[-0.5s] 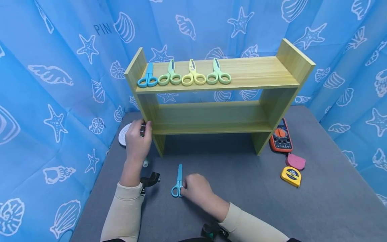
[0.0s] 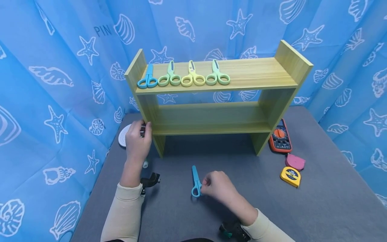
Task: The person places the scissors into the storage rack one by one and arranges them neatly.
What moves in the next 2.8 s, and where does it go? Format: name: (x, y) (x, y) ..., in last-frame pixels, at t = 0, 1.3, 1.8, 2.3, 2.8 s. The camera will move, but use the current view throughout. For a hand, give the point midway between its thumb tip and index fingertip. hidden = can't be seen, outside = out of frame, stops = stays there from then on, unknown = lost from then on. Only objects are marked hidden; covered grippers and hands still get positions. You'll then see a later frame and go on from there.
light blue scissors: (197, 183) (270, 134) (270, 87) (243, 71) (240, 74)
right hand: (209, 189) (285, 142) (285, 96) (257, 73) (261, 68)

